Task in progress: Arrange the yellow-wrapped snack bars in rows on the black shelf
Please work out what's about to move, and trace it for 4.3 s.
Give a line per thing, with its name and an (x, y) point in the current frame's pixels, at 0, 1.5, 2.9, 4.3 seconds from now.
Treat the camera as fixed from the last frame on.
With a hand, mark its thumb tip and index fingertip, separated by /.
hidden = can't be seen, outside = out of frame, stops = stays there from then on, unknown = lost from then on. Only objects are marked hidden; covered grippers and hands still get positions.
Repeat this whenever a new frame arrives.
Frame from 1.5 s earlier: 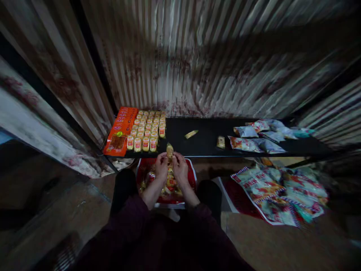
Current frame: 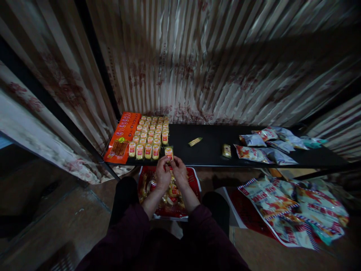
yellow-wrapped snack bar with red label: (169, 154) (166, 142) stops
left hand: (166, 167)/(170, 160) (168, 150)/(172, 148) (169, 149)/(168, 144) (170, 152)/(170, 147)
right hand: (171, 160)/(171, 156) (168, 148)/(168, 146) (169, 148)/(169, 140) (171, 152)/(169, 145)

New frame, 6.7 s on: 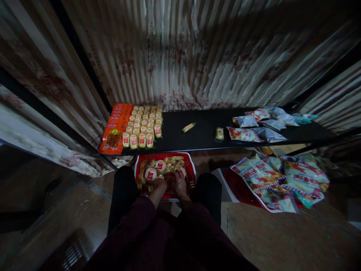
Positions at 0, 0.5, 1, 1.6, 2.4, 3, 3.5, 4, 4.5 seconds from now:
yellow-wrapped snack bar with red label: hidden (167, 178) (169, 172) (168, 167) (169, 159) (167, 155) (167, 153) (166, 151) (164, 151)
right hand: (175, 181)/(171, 172) (174, 176)/(173, 171) (172, 174)/(173, 169) (172, 170)/(172, 164) (172, 163)/(170, 157) (170, 159)/(170, 153) (169, 157)/(170, 151) (170, 156)/(168, 151) (169, 157)/(166, 150)

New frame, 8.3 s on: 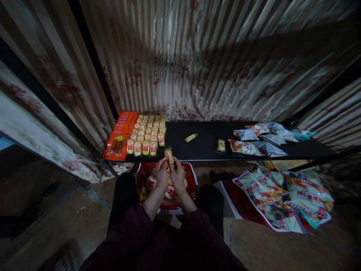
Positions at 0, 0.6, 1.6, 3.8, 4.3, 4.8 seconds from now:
yellow-wrapped snack bar with red label: (169, 156) (168, 153) (163, 144) (161, 142) stops
left hand: (166, 163)/(167, 159) (165, 162)/(167, 157) (162, 154)/(164, 147) (166, 150)/(164, 145) stops
right hand: (171, 161)/(171, 157) (171, 158)/(170, 154) (166, 149)/(165, 146) (162, 146)/(164, 142) unknown

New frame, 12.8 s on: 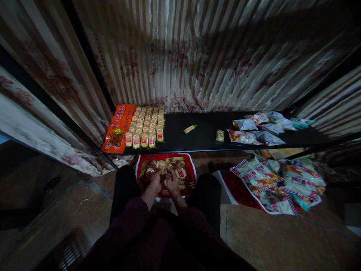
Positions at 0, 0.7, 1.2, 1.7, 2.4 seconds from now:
yellow-wrapped snack bar with red label: (165, 174) (168, 171) (166, 168) (168, 169) (170, 166)

